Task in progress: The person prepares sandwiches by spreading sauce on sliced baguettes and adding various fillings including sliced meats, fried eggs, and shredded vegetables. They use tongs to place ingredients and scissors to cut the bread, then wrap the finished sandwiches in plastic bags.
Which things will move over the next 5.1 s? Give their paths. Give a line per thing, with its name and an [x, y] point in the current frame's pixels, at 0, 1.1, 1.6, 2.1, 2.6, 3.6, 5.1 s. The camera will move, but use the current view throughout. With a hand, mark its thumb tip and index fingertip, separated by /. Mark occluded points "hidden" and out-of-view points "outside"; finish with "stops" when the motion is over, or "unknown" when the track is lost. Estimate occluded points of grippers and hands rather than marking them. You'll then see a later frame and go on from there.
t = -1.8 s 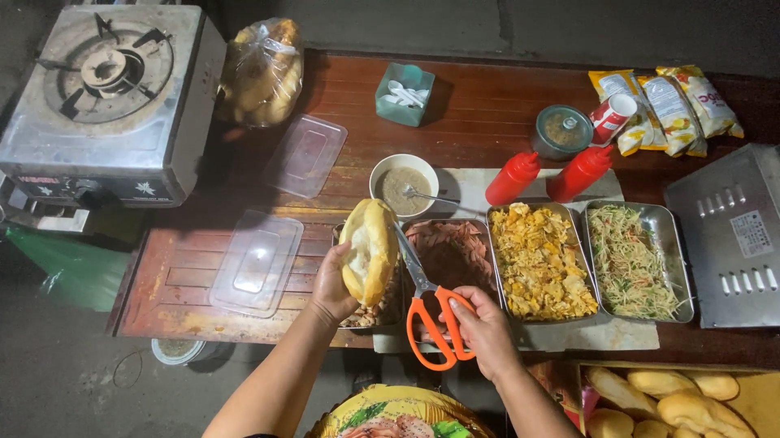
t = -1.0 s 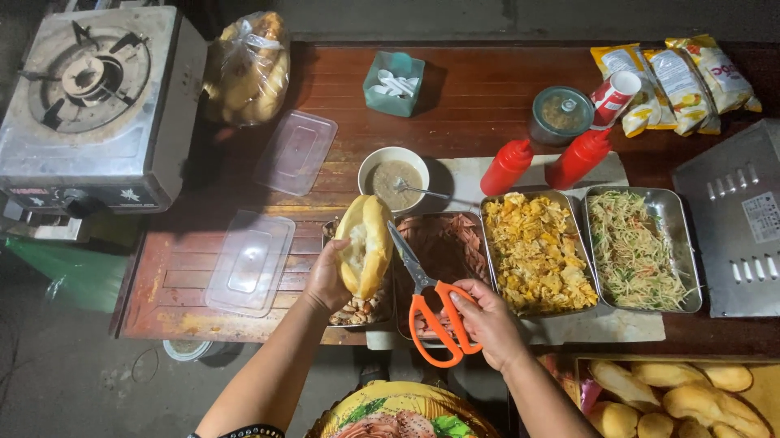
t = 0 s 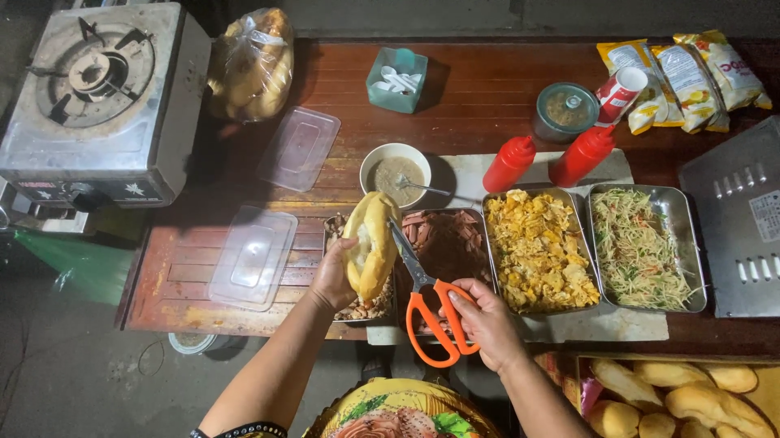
split baguette: [370, 246] [346, 246] [372, 238] [357, 252] [370, 240] [410, 256] [463, 248]
orange-handled scissors: [428, 296] [663, 305] [659, 284] [665, 299] stops
metal tongs: hidden [473, 265] [476, 268] [478, 271] [412, 269] [542, 255] [520, 267]
left hand: [358, 241]/[370, 238] [337, 247]/[350, 242] [357, 237]/[371, 234] [336, 249]/[359, 244] [353, 246]/[364, 240] [394, 252]/[402, 254] [443, 243]/[452, 248]
right hand: [454, 297]/[447, 293] [686, 302]/[681, 304] [664, 285]/[680, 275] [477, 304]/[483, 268] [434, 300]/[433, 274] [559, 281]/[561, 266] [559, 302]/[549, 273]

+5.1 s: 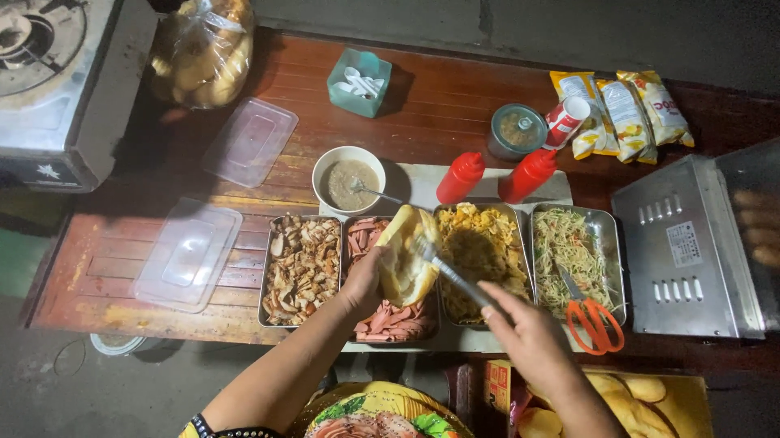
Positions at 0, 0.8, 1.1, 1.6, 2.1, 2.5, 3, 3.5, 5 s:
split baguette: [407, 255] [380, 259] [375, 260] [376, 263] [380, 258] [370, 266] [371, 265] [363, 266] [372, 270]
metal tongs: [456, 279] [512, 271] [535, 272] [504, 272] [531, 273] [475, 279] [504, 276] [479, 286] [400, 292]
left hand: [387, 250]/[397, 255] [369, 252]/[371, 256] [361, 252]/[366, 258] [357, 249]/[367, 257] [363, 250]/[371, 257] [355, 256]/[366, 264] [355, 254]/[364, 261] [347, 257]/[358, 265] [350, 250]/[366, 258]
right hand: [490, 314]/[484, 285] [526, 295]/[524, 288] [552, 299]/[553, 284] [519, 296]/[525, 277] [548, 306]/[548, 288] [487, 304]/[492, 290] [530, 309]/[529, 294] [490, 316]/[495, 298] [422, 329]/[431, 296]

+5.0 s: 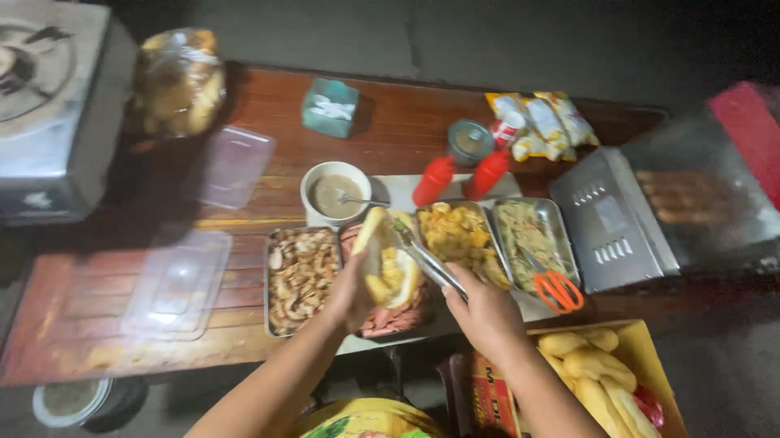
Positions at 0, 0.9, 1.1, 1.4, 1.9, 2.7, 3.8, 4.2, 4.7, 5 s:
split baguette: [388, 258] [469, 234] [475, 233] [488, 225] [486, 215] [452, 211] [433, 215] [385, 238] [322, 278] [326, 273]
metal tongs: [429, 262] [590, 244] [590, 242] [595, 230] [542, 229] [572, 214] [495, 251] [444, 268] [413, 268] [418, 284]
left hand: [371, 240]/[376, 251] [473, 252]/[464, 211] [469, 227]/[470, 225] [483, 225]/[487, 225] [480, 217]/[481, 214] [438, 205]/[440, 200] [416, 217]/[418, 213] [359, 241]/[371, 238] [320, 284]/[320, 271] [337, 284]/[326, 273]
right hand: [450, 291]/[449, 266] [592, 263]/[589, 256] [594, 264]/[591, 256] [603, 263]/[596, 249] [554, 263]/[541, 245] [581, 250]/[570, 225] [513, 279]/[503, 256] [465, 288]/[454, 265] [413, 301]/[414, 262] [423, 192]/[408, 173]

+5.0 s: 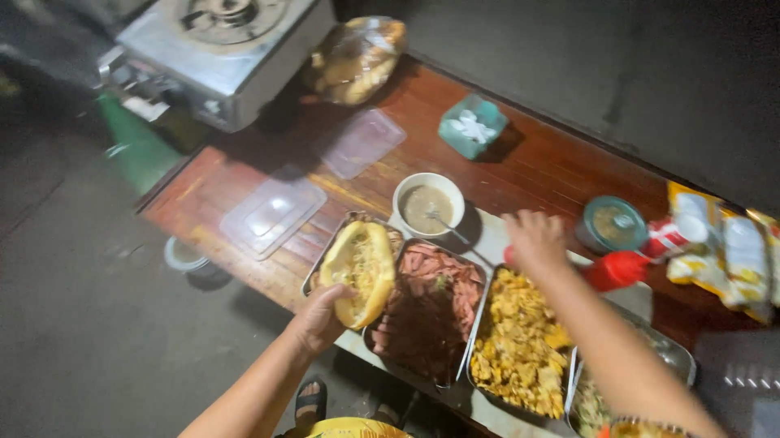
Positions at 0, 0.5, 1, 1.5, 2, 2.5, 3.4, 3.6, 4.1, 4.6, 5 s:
split baguette: [358, 273] [350, 275] [387, 286] [409, 310] [414, 307] [324, 315] [314, 310] [315, 312] [329, 318] [311, 308] [318, 311]
metal tongs: [446, 326] [446, 326] [446, 326] [446, 326] [446, 326] [446, 326] [410, 351] [400, 345] [340, 334] [401, 356] [405, 352]
red squeeze bottle: [517, 254] [555, 233] [471, 298] [536, 276] [559, 264] [549, 252] [527, 257] stops
left hand: [358, 288]/[361, 273] [343, 305]/[350, 274] [373, 313]/[387, 294] [390, 340]/[411, 304] [397, 300]/[410, 297] [312, 328]/[324, 309] [300, 312]/[315, 305] [302, 307]/[319, 306] [306, 294]/[338, 303] [291, 289]/[316, 303] [298, 291]/[324, 302]
right hand: [512, 251]/[506, 224] [545, 260]/[567, 236] [434, 309]/[492, 267] [486, 282]/[538, 257] [558, 250]/[551, 259] [556, 243]/[574, 229] [430, 381]/[436, 373] [421, 375]/[428, 367] [375, 369]/[386, 349] [426, 390]/[434, 379] [437, 392]/[444, 369]

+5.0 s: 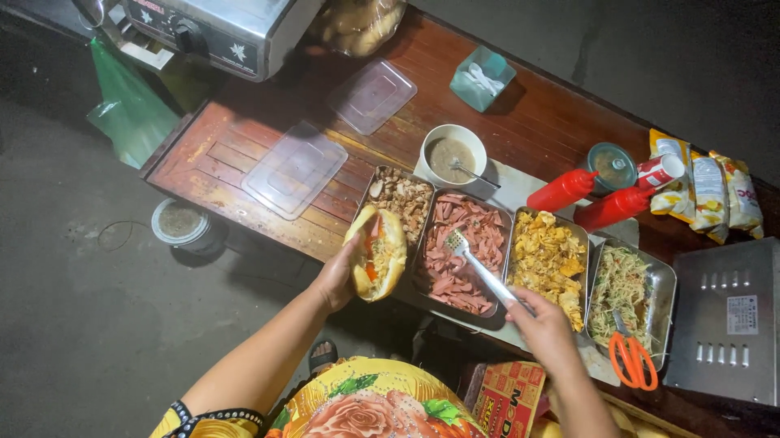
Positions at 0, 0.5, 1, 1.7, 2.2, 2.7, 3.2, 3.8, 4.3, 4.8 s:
split baguette: [377, 253] [395, 256] [369, 250] [390, 243] [366, 243] [368, 245] [370, 247] [380, 244] [387, 242] [336, 253]
metal tongs: [486, 274] [462, 265] [458, 290] [437, 283] [480, 291] [477, 283] [462, 295] [469, 278] [425, 285] [443, 222]
left hand: [358, 235]/[378, 246] [373, 233]/[388, 244] [348, 232]/[366, 240] [369, 226]/[391, 236] [345, 224]/[368, 237] [346, 228]/[366, 238] [347, 229]/[368, 240] [357, 228]/[382, 237] [362, 226]/[386, 238] [312, 236]/[334, 245]
right hand: [509, 307]/[508, 290] [495, 307]/[491, 285] [484, 317]/[489, 299] [480, 312]/[471, 297] [509, 317]/[509, 304] [496, 317]/[496, 303] [483, 322]/[485, 307] [504, 318]/[496, 301] [460, 312]/[454, 294] [456, 244]/[457, 243]

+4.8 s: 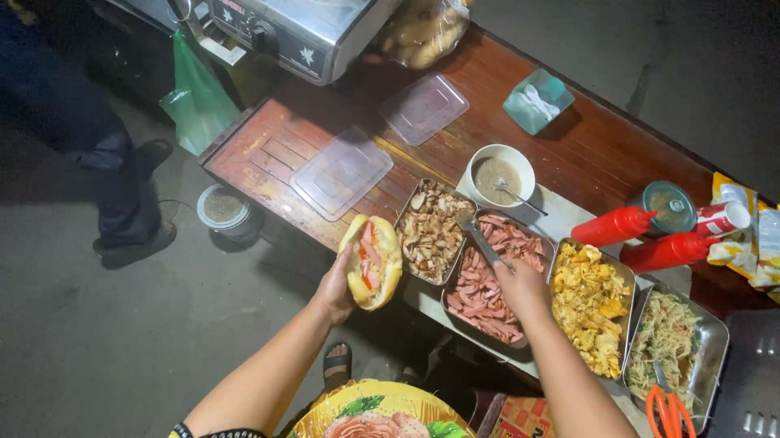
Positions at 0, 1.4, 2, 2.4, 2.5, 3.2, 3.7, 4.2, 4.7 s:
split baguette: [372, 262] [365, 260] [376, 247] [374, 247] [366, 249] [357, 256] [370, 249] [360, 253] [368, 255]
metal tongs: [483, 245] [451, 223] [449, 238] [460, 241] [467, 244] [462, 264] [480, 259] [497, 255] [482, 253]
left hand: [352, 242]/[370, 253] [341, 240]/[368, 250] [354, 231]/[382, 238] [349, 228]/[375, 240] [342, 229]/[367, 241] [332, 237]/[356, 246] [344, 228]/[369, 242] [334, 233]/[359, 243] [342, 236]/[367, 245]
right hand: [494, 269]/[494, 268] [457, 249]/[462, 244] [481, 275]/[474, 262] [486, 279]/[486, 266] [487, 280]/[489, 267] [483, 295]/[481, 284] [515, 292]/[509, 277] [503, 282]/[510, 272] [488, 280]/[493, 269]

